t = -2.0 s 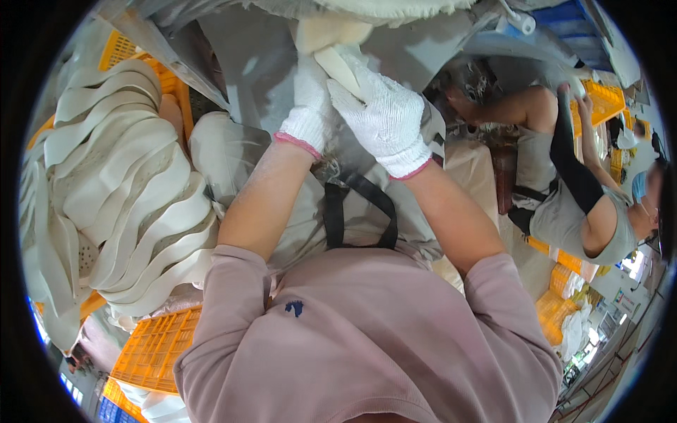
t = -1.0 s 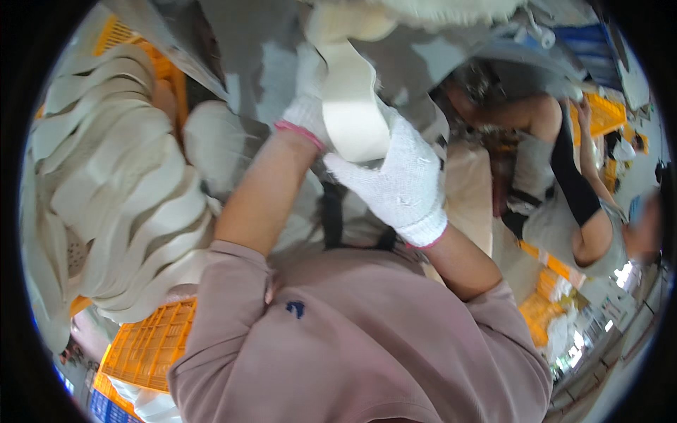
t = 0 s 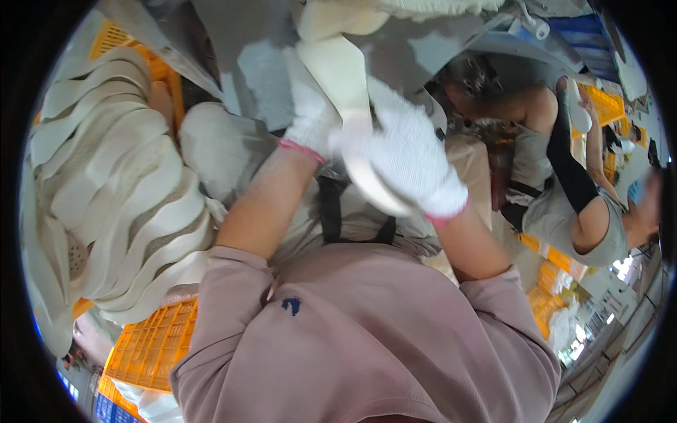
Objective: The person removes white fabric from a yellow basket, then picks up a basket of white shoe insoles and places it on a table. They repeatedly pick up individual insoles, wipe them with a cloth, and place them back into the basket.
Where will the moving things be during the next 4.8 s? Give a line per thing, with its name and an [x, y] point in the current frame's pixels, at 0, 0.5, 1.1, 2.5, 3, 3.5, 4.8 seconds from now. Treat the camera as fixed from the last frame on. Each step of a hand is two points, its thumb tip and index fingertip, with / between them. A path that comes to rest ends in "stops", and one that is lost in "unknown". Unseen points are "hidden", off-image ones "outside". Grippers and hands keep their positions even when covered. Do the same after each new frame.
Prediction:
white shoe insole: [351, 111] [356, 95] [467, 142] hidden hidden hidden hidden
white shoe insole: [44, 273] [44, 273] [44, 273] [385, 33] [450, 44] [418, 93] [367, 123]
left hand: [303, 43]/[336, 42] [301, 45]/[328, 39] [327, 146]/[318, 124] [354, 26]/[346, 28] [400, 17]/[399, 19] [395, 49]/[392, 54] [340, 47]/[355, 50]
right hand: [338, 134]/[345, 93] [375, 153]/[382, 130] [452, 185]/[453, 167] [415, 46]/[417, 34] [448, 66]/[487, 41] [416, 34]/[426, 18] [327, 85]/[339, 69]

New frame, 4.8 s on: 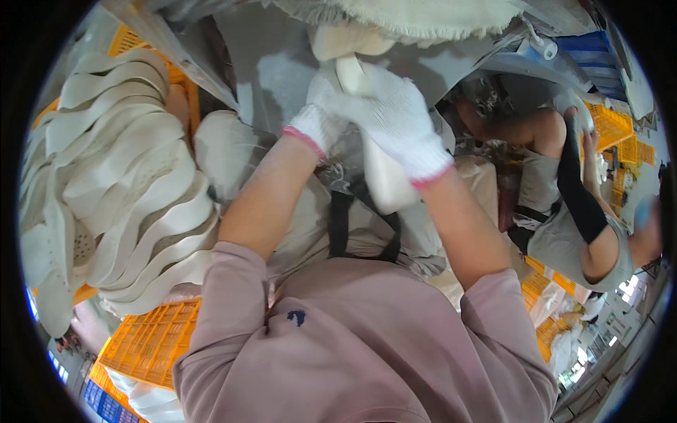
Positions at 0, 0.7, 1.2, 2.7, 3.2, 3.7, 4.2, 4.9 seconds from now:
white shoe insole: [376, 143] [360, 102] [350, 71] [480, 209] hidden hidden hidden hidden
white shoe insole: [61, 227] [61, 227] [61, 227] [61, 227] [57, 254] [67, 231] [43, 235] [176, 308]
left hand: [353, 65]/[368, 69] [328, 42]/[366, 49] [318, 63]/[336, 51] [191, 182]/[167, 153] [90, 260]/[77, 265] [74, 259]/[68, 256] unknown
right hand: [338, 104]/[351, 88] [334, 148]/[370, 99] [322, 103]/[352, 71] [470, 222]/[476, 207] [313, 224]/[293, 185] [124, 165]/[131, 94] [135, 121]/[161, 60] [252, 208]/[225, 189]

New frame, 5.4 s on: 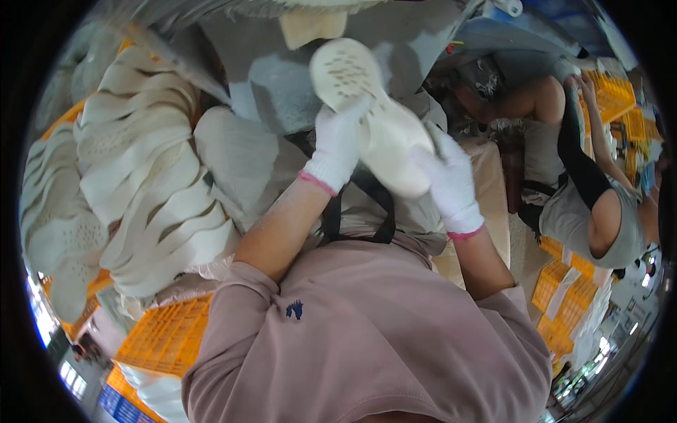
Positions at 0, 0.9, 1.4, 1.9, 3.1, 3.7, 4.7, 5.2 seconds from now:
white shoe insole: [374, 116] [427, 62] [366, 36] [388, 60] [353, 119] [334, 82] [339, 92] [381, 110]
left hand: [371, 100]/[369, 88] [391, 34]/[397, 33] [344, 41]/[326, 35] [367, 46]/[386, 52] [321, 46]/[348, 50] [309, 44]/[337, 40] [320, 55]/[348, 58] [318, 58]/[349, 48]
right hand: [416, 163]/[425, 130] [427, 69]/[454, 49] [395, 37]/[415, 22] [399, 100]/[390, 68] [323, 111]/[334, 70] [312, 119]/[341, 77] [321, 135]/[336, 92] [403, 149]/[403, 130]

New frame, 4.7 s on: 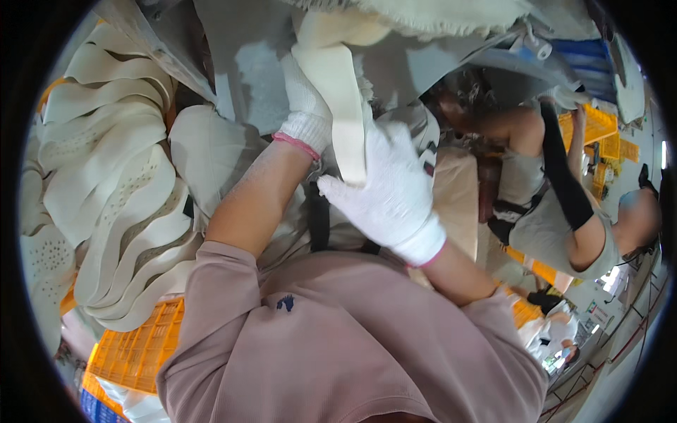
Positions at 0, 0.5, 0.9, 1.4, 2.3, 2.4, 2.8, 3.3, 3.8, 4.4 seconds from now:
white shoe insole: [341, 106] [382, 129] [445, 146] hidden hidden hidden hidden hidden hidden hidden
stack of white insoles: [135, 249] [135, 249] [135, 249] [135, 249] [147, 289] [146, 270] [149, 268] [157, 261] [118, 258] [136, 182]
stack of white insoles: [111, 76] [111, 76] [111, 76] [107, 97] [66, 147] [77, 142] [70, 147] [57, 147] stops
left hand: [318, 54]/[347, 62] [316, 57]/[351, 51] [341, 142]/[339, 128] [86, 106]/[81, 102] unknown
right hand: [323, 159]/[346, 111] [401, 175]/[399, 152] [443, 198]/[443, 180] [245, 219]/[221, 195] [158, 270]/[113, 235] [152, 250]/[135, 203] [147, 244]/[136, 209] [164, 245]/[128, 190] [182, 260]/[146, 272] [191, 262]/[144, 231]

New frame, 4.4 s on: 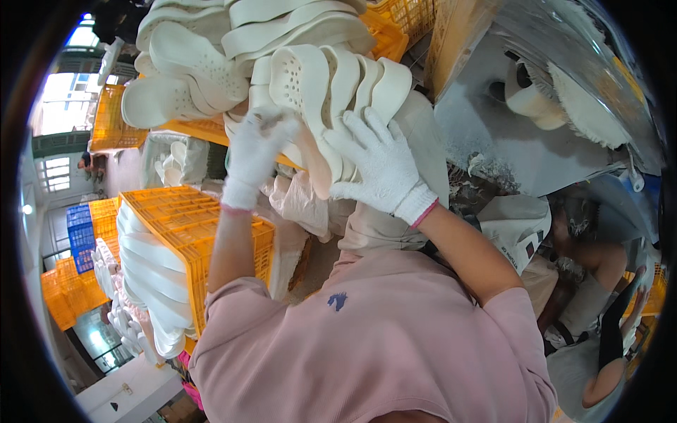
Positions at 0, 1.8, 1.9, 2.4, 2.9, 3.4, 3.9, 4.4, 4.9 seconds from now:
stack of white insoles: [344, 100] [354, 111] stops
white shoe insole: [296, 93] [516, 158] [522, 169] [556, 138] [558, 175] [515, 144] [508, 187] [513, 180] [508, 164]
left hand: [292, 118]/[285, 115] [514, 143]/[512, 130] [527, 158]/[527, 152] [545, 113]/[539, 123] [554, 145]/[557, 148] [506, 104]/[513, 114] [505, 117]/[520, 135] [509, 113]/[512, 128] [499, 114]/[520, 130]
right hand: [340, 183]/[332, 131] [556, 135]/[558, 142] [560, 133]/[561, 139] [567, 157]/[578, 162] [543, 220]/[556, 183] [512, 159]/[527, 136] [497, 157]/[515, 134] [510, 188]/[515, 159] [488, 188]/[525, 166]

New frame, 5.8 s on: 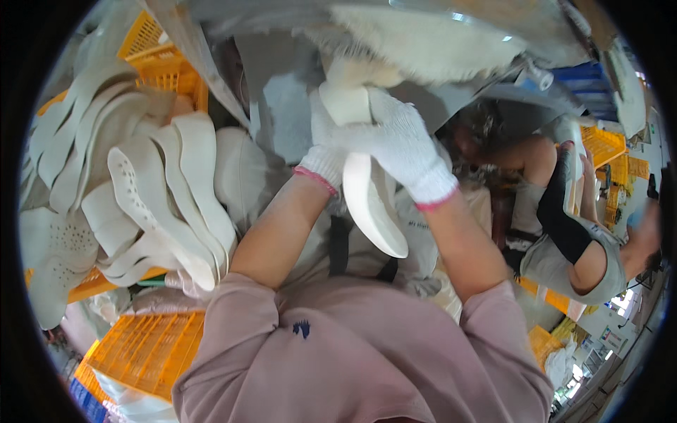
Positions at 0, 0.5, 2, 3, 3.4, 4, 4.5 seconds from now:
white shoe insole: [362, 174] [370, 142] hidden hidden hidden hidden hidden
white shoe insole: hidden hidden [107, 274] [422, 85] [436, 124] [406, 143] [358, 134]
left hand: [309, 86]/[344, 76] [322, 93]/[348, 86] [99, 274]/[92, 241] [395, 55]/[399, 61] [412, 82]/[417, 83] [401, 101]/[402, 104] [329, 74]/[375, 82]
right hand: [334, 143]/[345, 106] [372, 200]/[386, 172] [229, 223]/[201, 207] [449, 106]/[452, 83] [435, 130]/[441, 103] [430, 73]/[438, 67] [367, 167]/[367, 130]

